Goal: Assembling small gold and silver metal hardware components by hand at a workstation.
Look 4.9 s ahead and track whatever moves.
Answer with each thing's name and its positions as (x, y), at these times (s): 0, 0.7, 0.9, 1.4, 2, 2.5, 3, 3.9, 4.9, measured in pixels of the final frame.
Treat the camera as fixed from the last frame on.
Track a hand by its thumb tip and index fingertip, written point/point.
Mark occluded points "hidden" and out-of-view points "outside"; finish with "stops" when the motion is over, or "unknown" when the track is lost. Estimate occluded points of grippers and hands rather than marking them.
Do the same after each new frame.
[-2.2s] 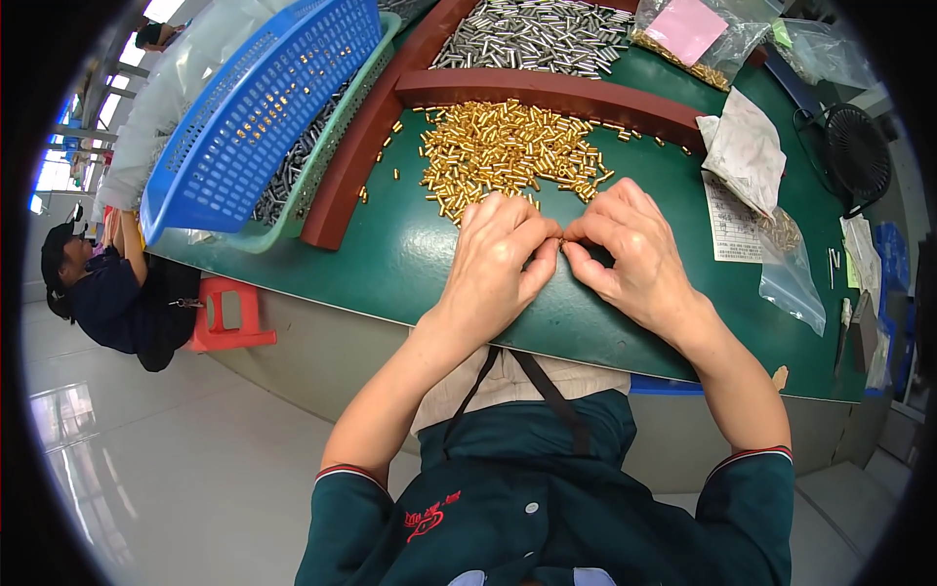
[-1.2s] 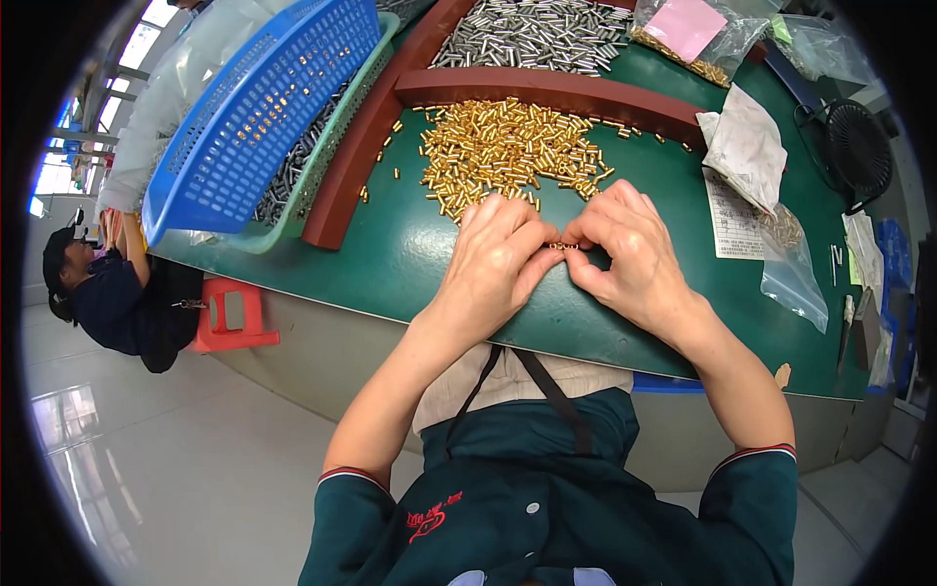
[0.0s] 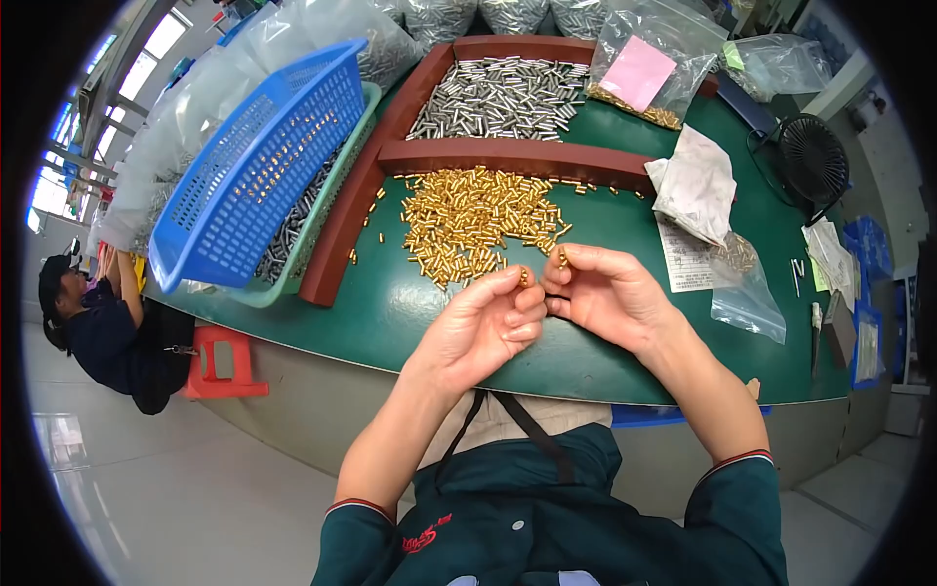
bunch of small gold metal caps: hidden hidden hidden hidden (537, 258) (533, 277) (532, 278) (539, 272) (541, 260)
left hand: (505, 263)/(513, 286) (266, 230)/(297, 229) (133, 204)/(144, 188) (438, 257)/(433, 245) (499, 271)/(503, 262) (512, 290)/(516, 273) (516, 289)/(520, 274) (515, 274)/(517, 265) (521, 274)/(519, 272)
right hand: (568, 244)/(566, 267) (594, 221)/(585, 224) (568, 238)/(565, 233) (562, 262)/(557, 252) (544, 269)/(540, 258) (537, 290)/(539, 273) (535, 290)/(538, 278) (538, 286)/(537, 267) (546, 263)/(541, 264)

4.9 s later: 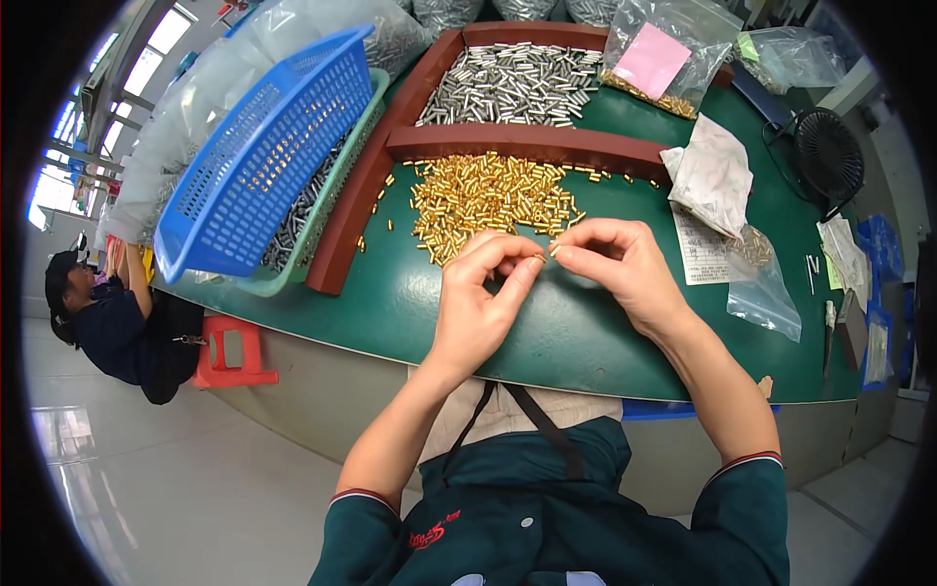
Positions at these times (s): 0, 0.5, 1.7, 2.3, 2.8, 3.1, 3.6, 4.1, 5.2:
bunch of small gold metal caps: (555, 251) (579, 237) hidden hidden hidden hidden hidden hidden hidden
bunch of small gold metal caps: hidden hidden hidden (514, 243) (528, 258) (536, 268) hidden hidden hidden
left hand: (534, 264)/(532, 262) (520, 234)/(534, 252) (287, 190)/(280, 182) (507, 268)/(513, 252) (530, 278)/(533, 262) (528, 277)/(530, 261) (535, 267)/(538, 255) (535, 267)/(538, 256) (529, 281)/(532, 269)
right hand: (560, 253)/(555, 254) (588, 227)/(564, 238) (566, 245)/(568, 233) (554, 267)/(569, 259) (553, 278)/(552, 262) (558, 279)/(557, 262) (552, 266)/(551, 255) (557, 273)/(566, 261) (554, 281)/(554, 272)

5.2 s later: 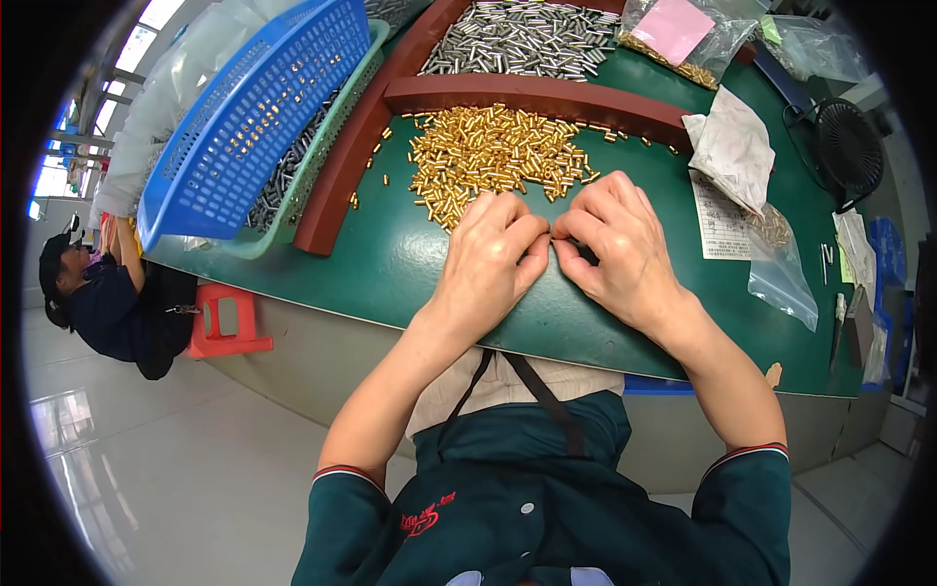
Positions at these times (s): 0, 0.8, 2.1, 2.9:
left hand: (535, 243)/(538, 230) (533, 249)/(534, 230) (495, 243)/(502, 235) (527, 242)/(539, 216)
right hand: (562, 245)/(562, 234) (569, 242)/(575, 238) (589, 243)/(588, 235) (588, 243)/(573, 215)

